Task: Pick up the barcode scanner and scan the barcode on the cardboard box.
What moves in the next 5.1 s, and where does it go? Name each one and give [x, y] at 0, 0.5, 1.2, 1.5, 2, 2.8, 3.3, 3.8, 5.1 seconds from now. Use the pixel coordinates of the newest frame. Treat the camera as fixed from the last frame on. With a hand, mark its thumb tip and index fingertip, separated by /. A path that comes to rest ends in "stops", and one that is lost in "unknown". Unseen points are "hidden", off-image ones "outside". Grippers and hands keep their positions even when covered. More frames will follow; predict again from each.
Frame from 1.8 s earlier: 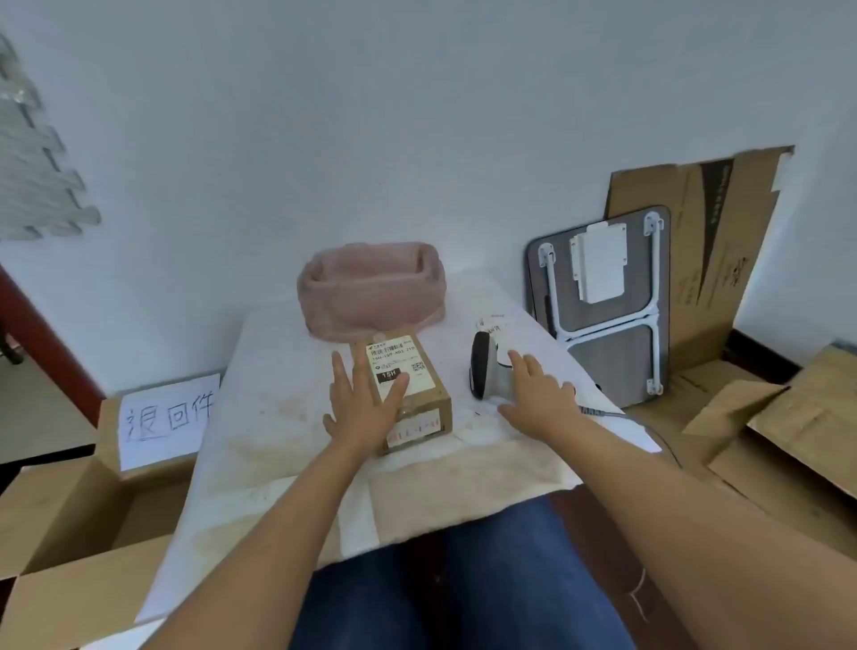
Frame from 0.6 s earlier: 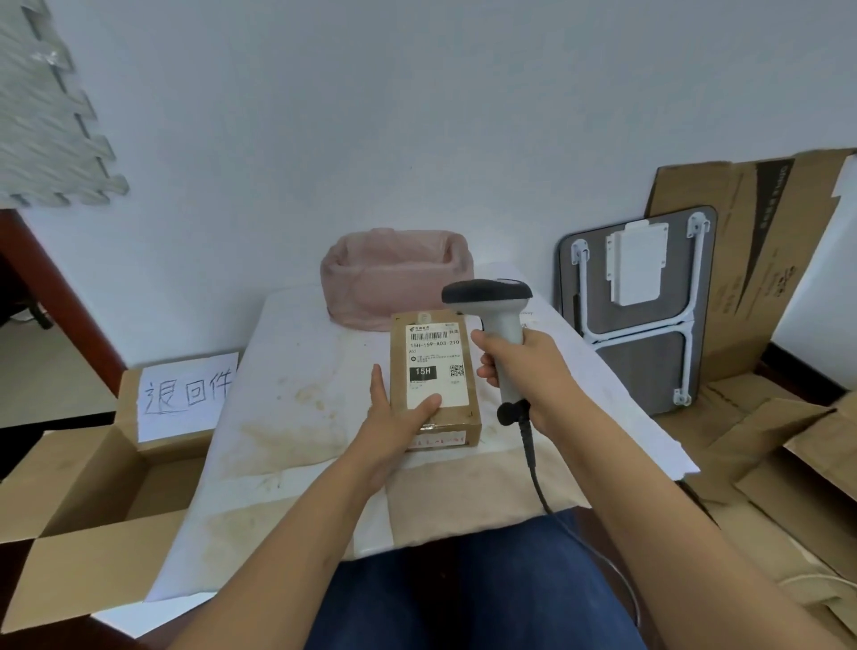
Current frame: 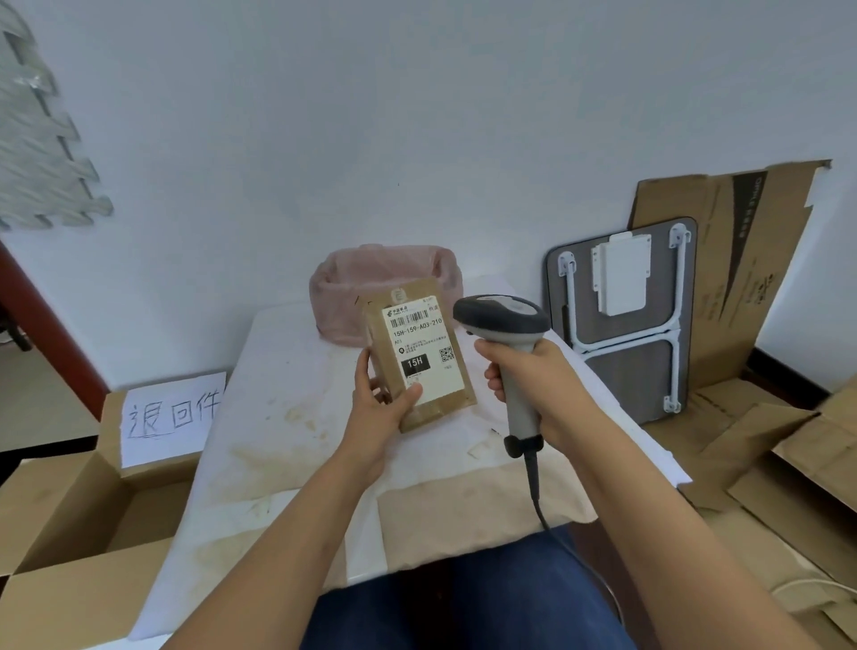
gray and black barcode scanner: [512, 351] [472, 392] [477, 400] [474, 399] [472, 396] [470, 393] [475, 390] [526, 392] [538, 403]
small cardboard box with shipping label: [418, 352] [419, 355] [421, 354] [420, 353] [419, 353] [420, 353] [420, 352] [424, 357] [413, 405]
left hand: [418, 391]/[372, 348] [423, 394]/[381, 353] [426, 392]/[381, 353] [428, 390]/[380, 352] [427, 388]/[381, 352] [429, 389]/[382, 350] [430, 390]/[381, 352] [428, 390]/[381, 353] [404, 401]/[368, 386]
right hand: [479, 345]/[483, 358] [443, 392]/[448, 396] [449, 400]/[463, 416] [445, 400]/[463, 409] [442, 396]/[457, 399] [440, 394]/[455, 405] [446, 389]/[458, 400] [523, 411]/[530, 385] [492, 378]/[485, 353]

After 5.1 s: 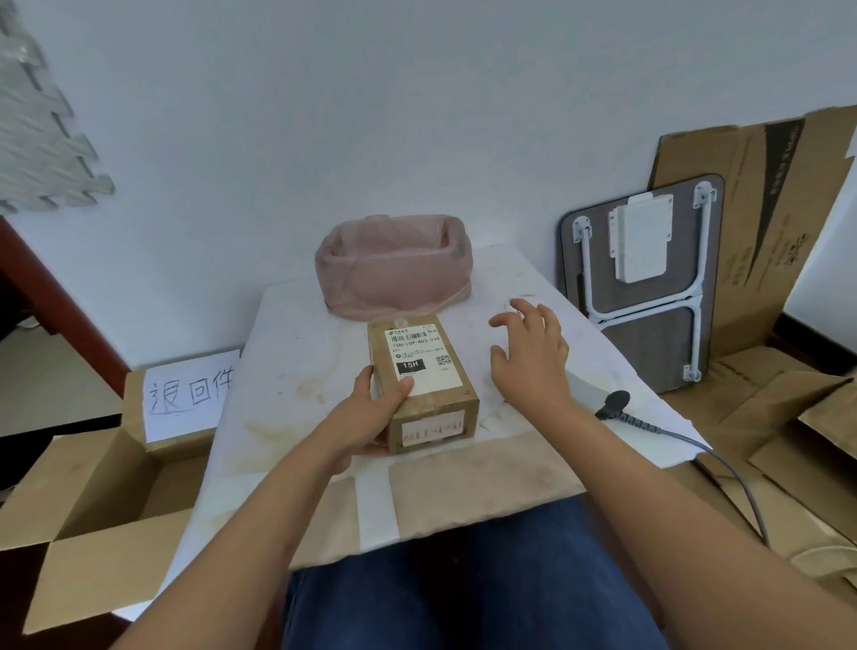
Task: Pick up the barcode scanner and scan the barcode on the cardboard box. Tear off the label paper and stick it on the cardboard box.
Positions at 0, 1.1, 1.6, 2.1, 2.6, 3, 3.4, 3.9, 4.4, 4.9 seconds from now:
small white handwritten label sticker: hidden [519, 303] [519, 306] [520, 303] [450, 282] [422, 327] [430, 354] [432, 354] [432, 343] [437, 348]
left hand: [412, 374]/[376, 360] [439, 302]/[439, 283] [461, 295]/[458, 288] [470, 290]/[470, 286] [445, 283]/[440, 278] [417, 341]/[417, 324] [412, 352]/[416, 348] [411, 351]/[418, 351] [423, 345]/[430, 343] [430, 349]/[436, 348]
right hand: [501, 349]/[495, 323] [548, 309]/[532, 305] [539, 307]/[537, 313] [537, 303]/[531, 308] [474, 289]/[456, 283] [446, 330]/[435, 321] [441, 348]/[445, 334] [445, 349]/[447, 341] [437, 350]/[426, 349] [442, 350]/[436, 350]

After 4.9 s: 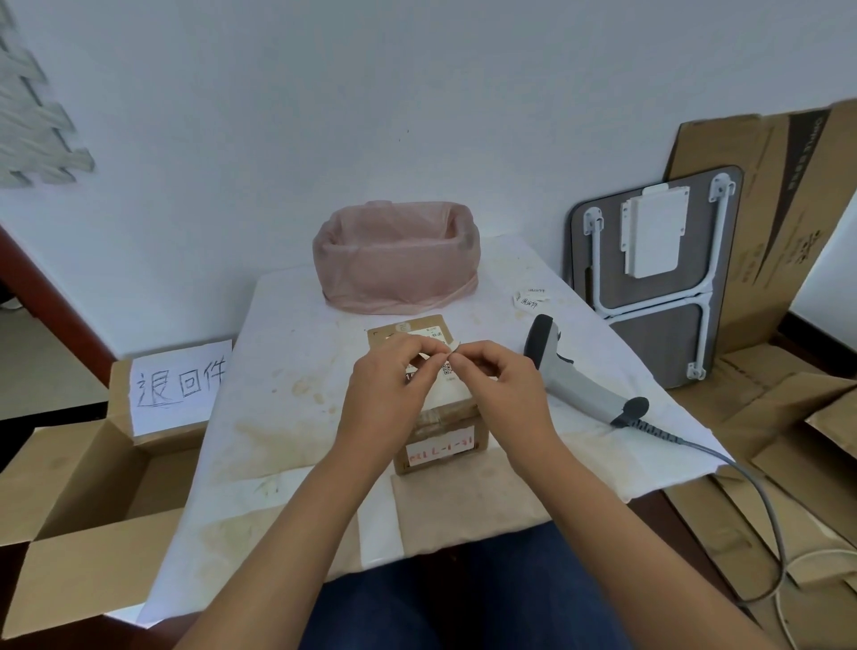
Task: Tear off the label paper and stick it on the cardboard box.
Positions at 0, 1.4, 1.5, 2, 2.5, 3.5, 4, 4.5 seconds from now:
small white handwritten label sticker: [449, 351] [499, 303] [503, 286] [503, 247] [480, 259] [437, 325] [422, 345] [421, 350]
white sticker backing paper: hidden [429, 301] [425, 278] [414, 228] hidden hidden hidden hidden
left hand: [441, 351]/[447, 351] [410, 303]/[414, 305] [410, 281]/[410, 280] [390, 217]/[397, 228] [419, 206]/[428, 205] [428, 324]/[423, 326] [408, 338]/[412, 347] [402, 341]/[405, 358]
right hand: [453, 353]/[447, 353] [503, 307]/[501, 304] [509, 287]/[507, 286] [503, 253]/[500, 250] [487, 262]/[485, 259] [453, 314]/[453, 320] [435, 346]/[437, 344] [436, 345]/[429, 339]

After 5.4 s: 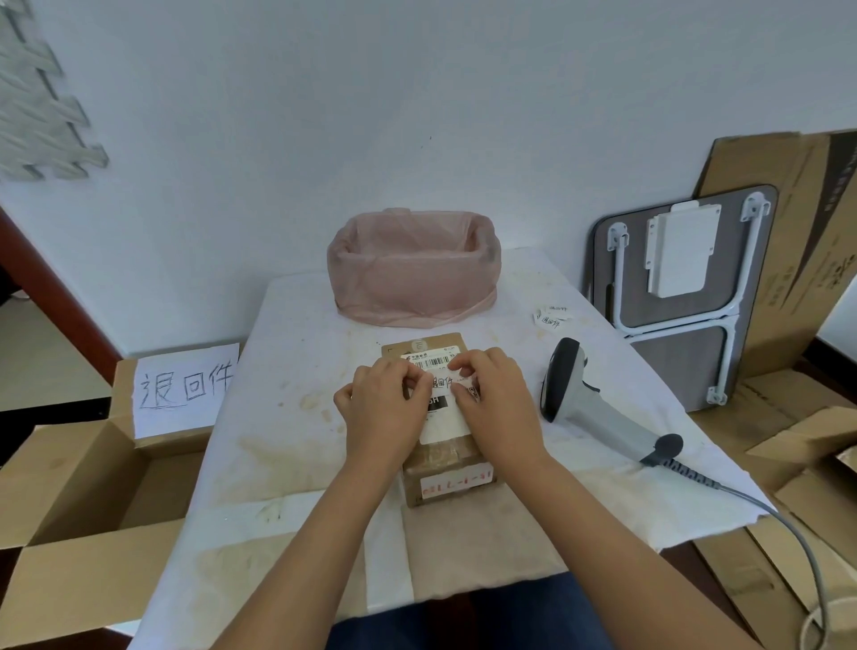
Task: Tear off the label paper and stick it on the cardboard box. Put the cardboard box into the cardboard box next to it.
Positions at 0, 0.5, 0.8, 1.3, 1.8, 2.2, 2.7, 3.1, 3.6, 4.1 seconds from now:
small cardboard box with shipping label: [441, 418] [441, 418] [441, 418] [441, 418] [441, 418] [441, 418] [441, 418] [441, 418] [451, 369] [281, 314]
small white handwritten label sticker: [441, 382] [441, 384] [440, 385] [442, 384] [439, 386] [440, 388] [440, 386] [441, 387] [460, 359] [301, 336]
left hand: [422, 365]/[423, 381] [425, 369]/[425, 381] [424, 376]/[424, 370] [429, 386]/[442, 373] [417, 387]/[424, 377] [411, 404]/[429, 394] [409, 404]/[431, 394] [393, 396]/[387, 383] [436, 417]/[388, 333] [265, 384]/[216, 293]
right hand: [457, 380]/[450, 363] [456, 378]/[451, 370] [457, 376]/[449, 363] [457, 377]/[449, 360] [456, 378]/[452, 359] [458, 378]/[452, 359] [462, 378]/[451, 363] [491, 372]/[488, 360] [503, 345]/[498, 338] [397, 350]/[388, 346]

